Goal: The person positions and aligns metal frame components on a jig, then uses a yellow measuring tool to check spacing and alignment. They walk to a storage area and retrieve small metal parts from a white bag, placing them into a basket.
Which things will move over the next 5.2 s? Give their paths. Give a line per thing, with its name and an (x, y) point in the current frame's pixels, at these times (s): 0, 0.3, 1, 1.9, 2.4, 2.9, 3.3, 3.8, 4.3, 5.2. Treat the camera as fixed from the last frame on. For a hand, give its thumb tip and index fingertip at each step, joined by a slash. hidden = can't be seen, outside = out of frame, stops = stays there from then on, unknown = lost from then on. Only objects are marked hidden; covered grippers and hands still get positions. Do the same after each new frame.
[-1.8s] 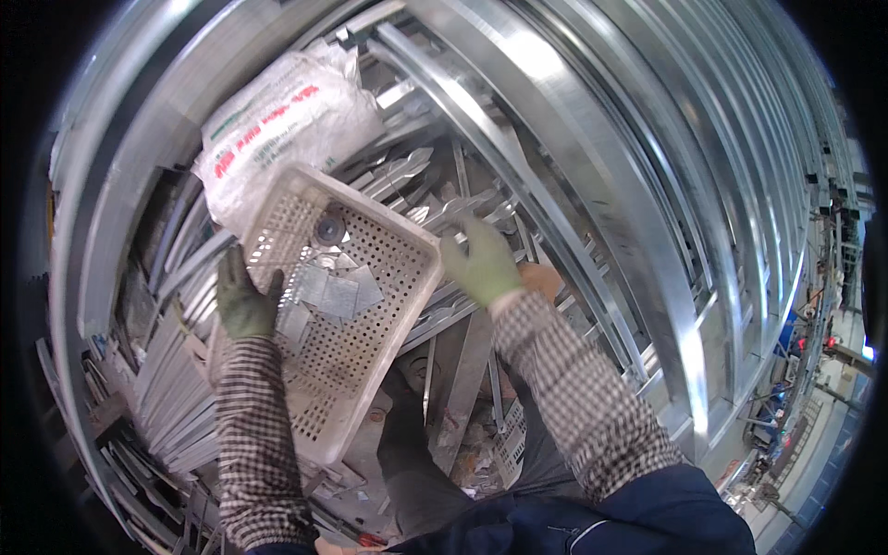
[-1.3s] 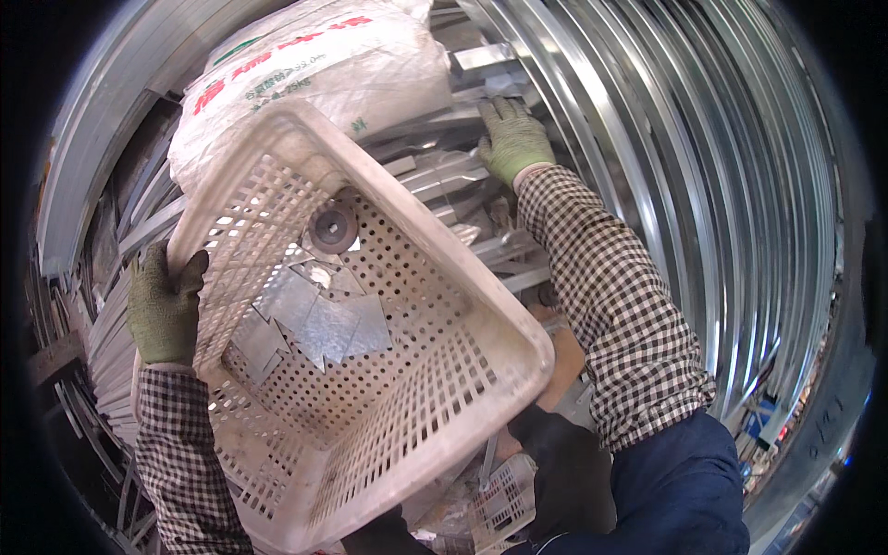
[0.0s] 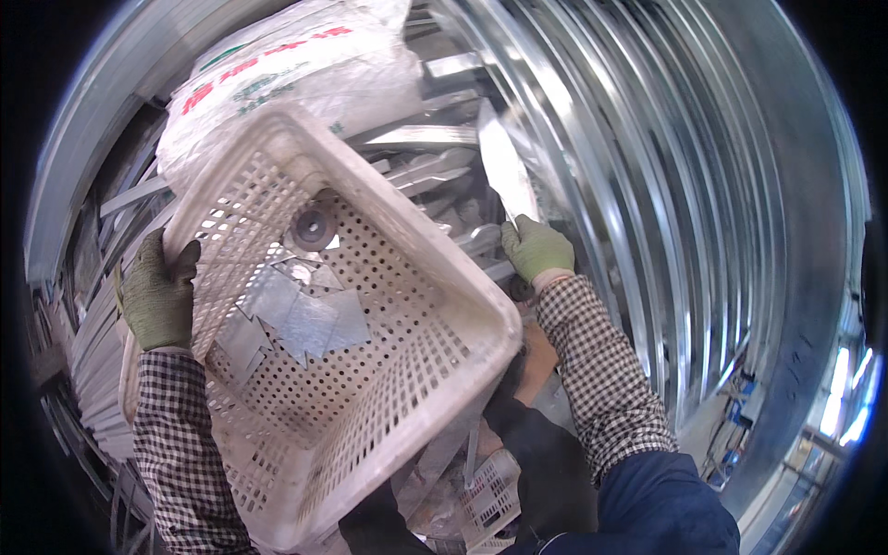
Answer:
beige perforated plastic basket: (316, 326) (308, 320) (299, 322) (300, 328) (296, 328) (279, 320) (327, 364) stops
white woven bag: (506, 166) (530, 234) (513, 319) (499, 342) (498, 339) (488, 327) (470, 336) (525, 322) (526, 375) (524, 375)
left hand: (189, 245)/(159, 231) (191, 243)/(161, 225) (183, 235)/(154, 215) (182, 240)/(158, 220) (166, 245)/(141, 226) (176, 235)/(146, 215) (214, 306)/(175, 267) (544, 362)/(501, 315) (552, 443)/(552, 412) (509, 419)/(498, 397)
right hand: (508, 225)/(521, 227) (555, 344)/(557, 334) (576, 310)/(563, 320) (564, 348)/(539, 344) (537, 357)/(544, 350) (553, 379)/(546, 371) (572, 353)/(566, 361) (565, 364)/(554, 364) (598, 371)/(598, 360) (499, 258)/(510, 244)

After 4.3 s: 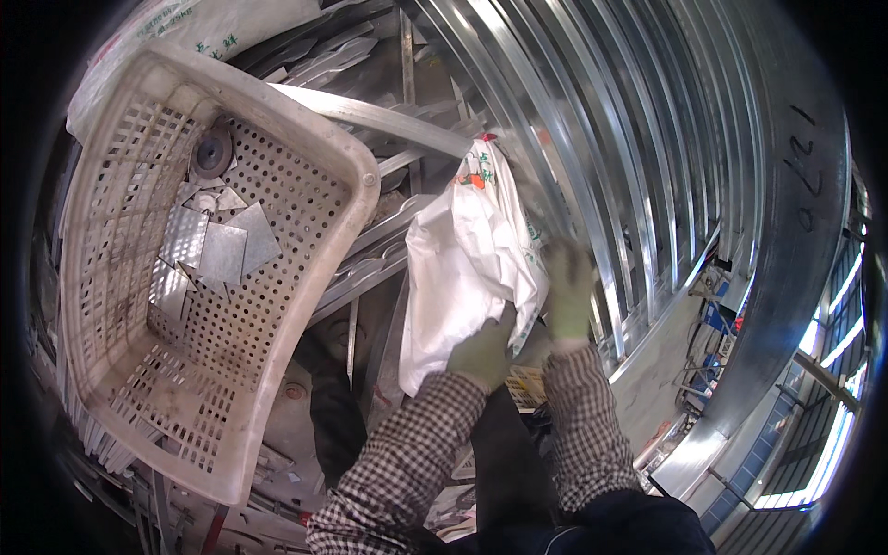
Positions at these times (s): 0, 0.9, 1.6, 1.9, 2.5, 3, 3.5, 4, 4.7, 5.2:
white woven bag: (469, 271) (464, 269) (483, 279) (479, 293) (500, 291) (519, 302) (502, 297) (479, 318) (443, 299) (473, 312)
left hand: (511, 347)/(506, 310) (452, 322)/(438, 299) (499, 374)/(494, 347) (498, 381)/(500, 357) (535, 416)/(549, 387) (479, 317)/(468, 291) (462, 350)/(462, 317) (445, 357)/(429, 319) (371, 336)/(364, 310) (442, 381)/(419, 330)
right hand: (550, 256)/(550, 246) (417, 143)/(428, 127) (488, 226)/(511, 204) (512, 249)/(522, 247) (507, 358)/(504, 334) (546, 273)/(550, 264) (504, 241)/(506, 235) (501, 243)/(504, 238) (486, 220)/(489, 218) (474, 214)/(474, 216)

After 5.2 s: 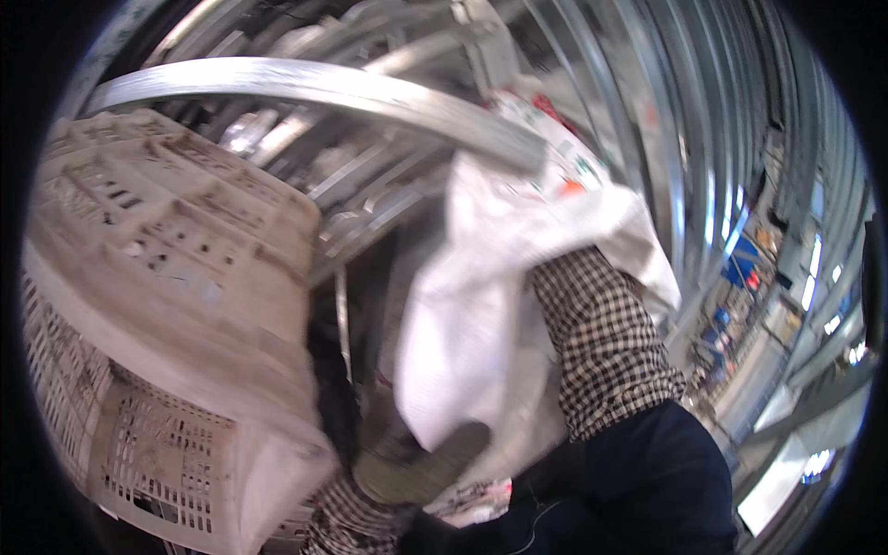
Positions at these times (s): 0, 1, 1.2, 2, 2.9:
white woven bag: (499, 291) (517, 289) (525, 321) (561, 301) (561, 301)
small metal parts: hidden (525, 228) (544, 275) (581, 402) outside
left hand: (476, 438)/(434, 360) (473, 386)/(467, 342) (450, 401)/(428, 355) (578, 360)/(597, 330) (675, 546)/(647, 508)
right hand: (487, 148)/(487, 149) (528, 227)/(523, 232) (558, 263)/(551, 277) (602, 404)/(571, 409) outside

